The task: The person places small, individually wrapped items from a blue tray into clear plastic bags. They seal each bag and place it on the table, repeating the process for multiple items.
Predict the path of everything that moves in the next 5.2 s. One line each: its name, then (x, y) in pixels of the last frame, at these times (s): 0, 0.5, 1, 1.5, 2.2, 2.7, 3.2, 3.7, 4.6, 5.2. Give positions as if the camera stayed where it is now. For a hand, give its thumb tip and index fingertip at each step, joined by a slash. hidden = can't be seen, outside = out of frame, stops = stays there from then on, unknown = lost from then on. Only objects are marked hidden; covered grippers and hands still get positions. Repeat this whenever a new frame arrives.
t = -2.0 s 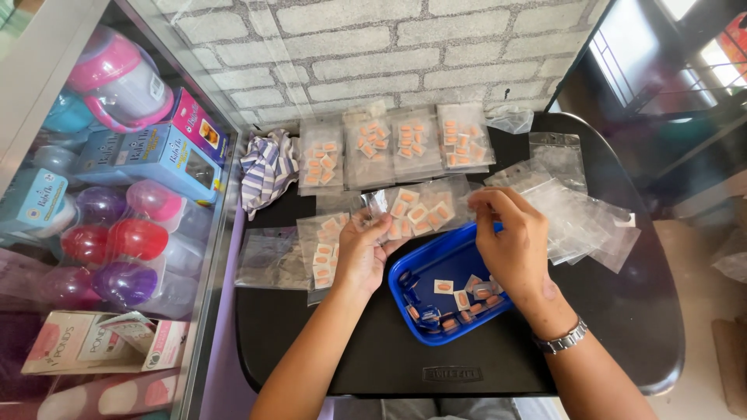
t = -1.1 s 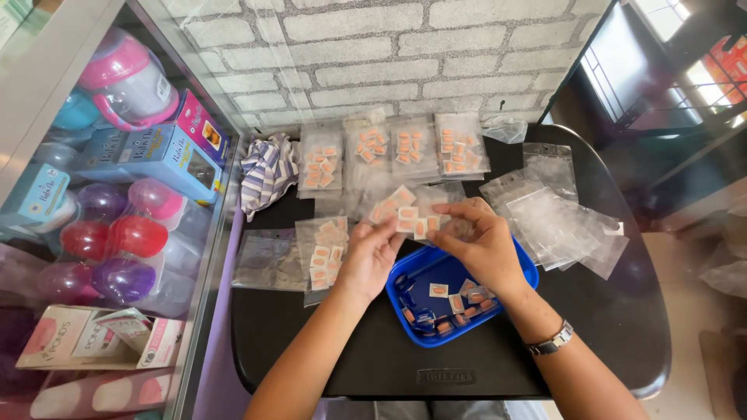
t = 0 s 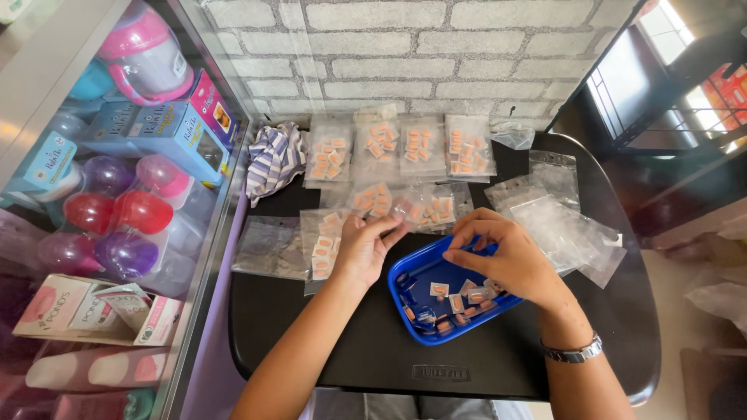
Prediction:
clear plastic bag of small orange packets: (403, 207) (411, 211) (423, 214) (398, 216) (406, 220) (418, 244) (413, 236) (369, 212) (312, 263) (323, 260)
left hand: (393, 218)/(384, 197) (427, 231)/(419, 206) (392, 211)/(367, 179) (382, 211)/(383, 206) (381, 217)/(383, 204) (395, 235)/(395, 226) (404, 236)/(403, 224) (344, 203)/(337, 198) (303, 258)/(291, 247) (410, 248)/(405, 239)
right hand: (449, 259)/(456, 252) (425, 253)/(444, 198) (462, 229)/(459, 199) (402, 223)/(400, 162) (433, 206)/(431, 196) (431, 241)/(438, 220) (432, 235)/(433, 226) (425, 251)/(422, 234) (495, 208)/(487, 202) (545, 242)/(570, 222)

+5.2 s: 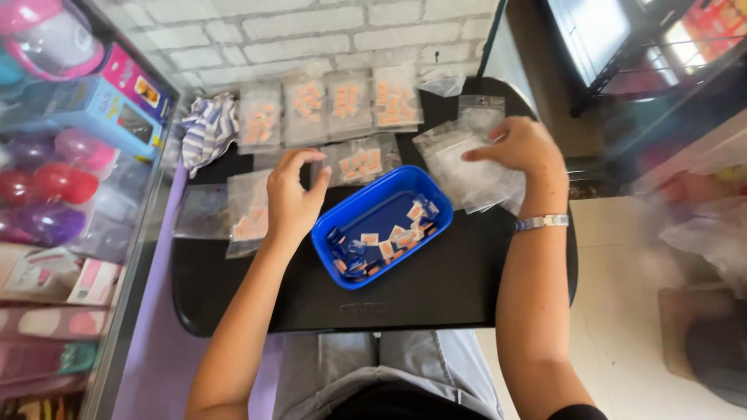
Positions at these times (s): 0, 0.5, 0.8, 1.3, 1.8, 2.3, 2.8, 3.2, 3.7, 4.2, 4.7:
clear plastic bag: (476, 173) (471, 153) (398, 89) (343, 123) (351, 146) (349, 137) (341, 140) (342, 131) (355, 127) (374, 123) (348, 132)
left hand: (325, 168)/(318, 158) (336, 134)/(335, 131) (348, 126)/(358, 127) (340, 129)/(345, 123) (365, 150)/(373, 135) (346, 144)/(354, 120) (331, 137)/(328, 129) (330, 137)/(328, 136) (344, 140)/(339, 143) (382, 192)/(357, 152) (367, 155)/(318, 88)
right hand: (469, 160)/(497, 140) (491, 147)/(501, 138) (427, 105)/(413, 90) (384, 155)/(358, 139) (360, 140)/(358, 109) (375, 132)/(367, 106) (333, 173)/(339, 145) (345, 166)/(348, 144) (403, 110)/(403, 108) (431, 91)/(429, 93) (366, 151)/(379, 122)

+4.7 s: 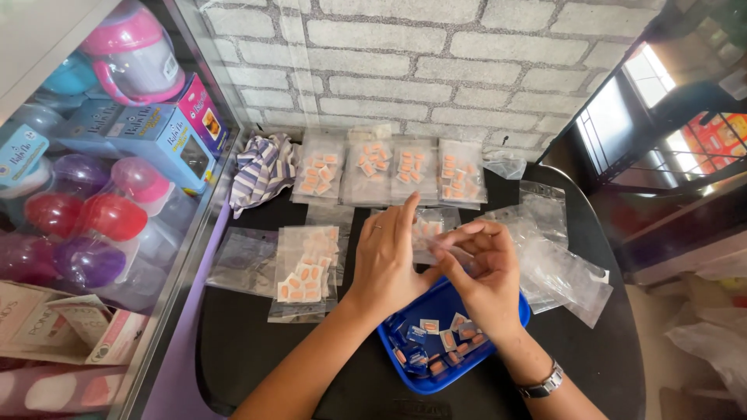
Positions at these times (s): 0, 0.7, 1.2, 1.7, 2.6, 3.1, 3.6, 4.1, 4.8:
clear plastic bag: (434, 239) (433, 238) (429, 237) (427, 236) (427, 242) (432, 243) (427, 241) (417, 236) (426, 242)
left hand: (443, 260)/(413, 193) (424, 277)/(418, 206) (409, 269)/(399, 218) (407, 266)/(396, 210) (418, 245)/(426, 214) (417, 246)/(435, 220) (419, 242)/(424, 206) (387, 249)/(403, 193) (414, 240)/(421, 213)
right hand: (442, 257)/(464, 232) (477, 232)/(491, 210) (489, 226)/(502, 215) (461, 237)/(458, 220) (432, 260)/(432, 247) (447, 258)/(432, 246) (428, 271)/(424, 235) (440, 264)/(436, 231) (438, 258)/(433, 241)

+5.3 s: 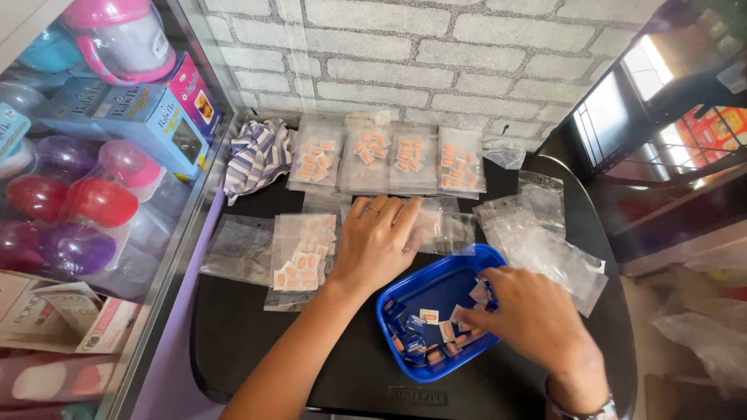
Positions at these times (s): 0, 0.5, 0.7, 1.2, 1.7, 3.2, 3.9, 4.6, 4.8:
clear plastic bag: (434, 231) (434, 227) (433, 226) (429, 223) (430, 222) (415, 215) (430, 221) (430, 232) (429, 233)
small orange wrapped packet: hidden hidden (445, 300) (455, 296) (466, 275) (413, 215) hidden hidden hidden
small orange wrapped packet: hidden hidden hidden hidden hidden hidden (428, 302) (452, 241) (446, 243)
left hand: (416, 226)/(414, 202) (416, 229)/(412, 200) (415, 228)/(411, 201) (408, 225)/(403, 199) (411, 224)/(402, 198) (416, 214)/(399, 194) (420, 228)/(406, 199) (427, 242)/(423, 210) (433, 247)/(426, 212)
right hand: (461, 315)/(482, 274) (445, 327)/(444, 301) (443, 322)/(438, 298) (453, 287)/(450, 272) (457, 275)/(454, 256) (470, 235)/(470, 224) (426, 301)/(430, 296) (456, 237)/(459, 227) (454, 243)/(454, 233)

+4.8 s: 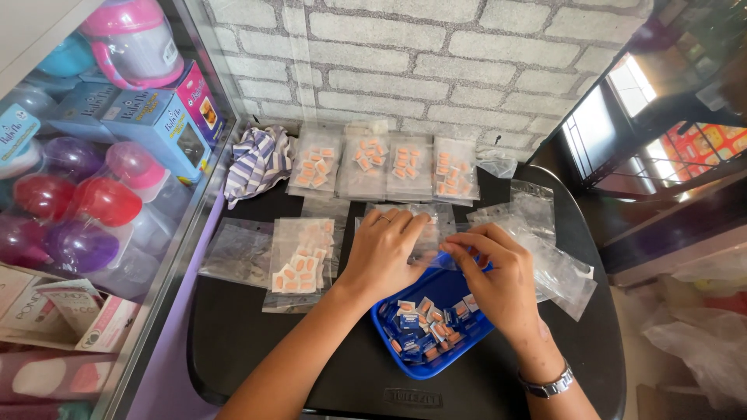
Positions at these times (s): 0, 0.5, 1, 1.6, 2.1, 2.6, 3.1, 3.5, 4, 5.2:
clear plastic bag: (427, 238) (412, 221) (421, 227) (422, 227) (429, 237) (426, 237) (426, 238) (391, 192) (419, 223) (427, 229)
small orange wrapped packet: hidden hidden (429, 309) (444, 288) (452, 244) (441, 247) (426, 250) hidden hidden hidden
small orange wrapped packet: hidden hidden hidden hidden hidden hidden hidden hidden (421, 319) (442, 271)
left hand: (431, 252)/(424, 218) (420, 223)/(395, 200) (413, 233)/(398, 205) (413, 236)/(398, 205) (426, 254)/(421, 214) (427, 253)/(419, 213) (427, 252)/(420, 214) (397, 203)/(370, 178) (411, 229)/(394, 197) (417, 241)/(406, 208)
right hand: (451, 248)/(451, 238) (470, 243)/(470, 232) (443, 321)/(431, 302) (444, 292)/(438, 282) (459, 245)/(464, 226) (456, 249)/(453, 236) (443, 259)/(440, 245) (468, 248)/(463, 235) (422, 324)/(425, 310) (442, 278)/(445, 271)

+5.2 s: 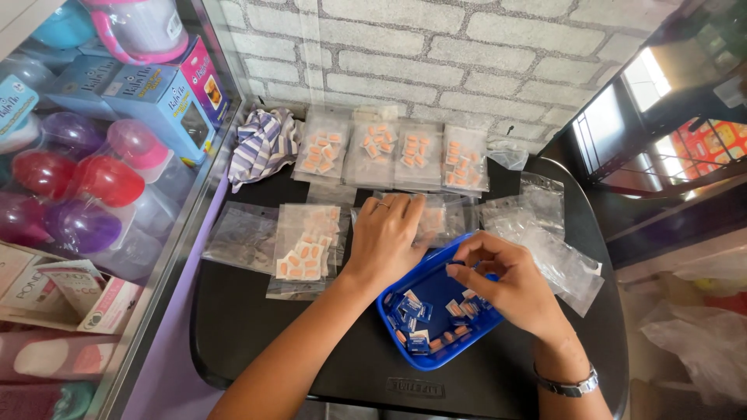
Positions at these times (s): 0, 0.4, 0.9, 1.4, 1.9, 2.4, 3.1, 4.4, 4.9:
small orange wrapped packet: (454, 266) (458, 239) (452, 245) (458, 237) hidden hidden hidden hidden hidden
left hand: (428, 233)/(419, 200) (432, 236)/(423, 204) (427, 236)/(426, 204) (430, 233)/(426, 202) (432, 238)/(426, 203) (428, 241)/(427, 205) (435, 219)/(391, 146) (431, 235)/(430, 206) (441, 229)/(432, 213)
right hand: (453, 273)/(457, 265) (467, 247)/(467, 234) (457, 252)/(464, 238) (469, 239)/(474, 227) (471, 243)/(462, 234) (483, 241)/(485, 224) (479, 238)/(485, 210) (480, 236)/(481, 213) (469, 246)/(471, 218)

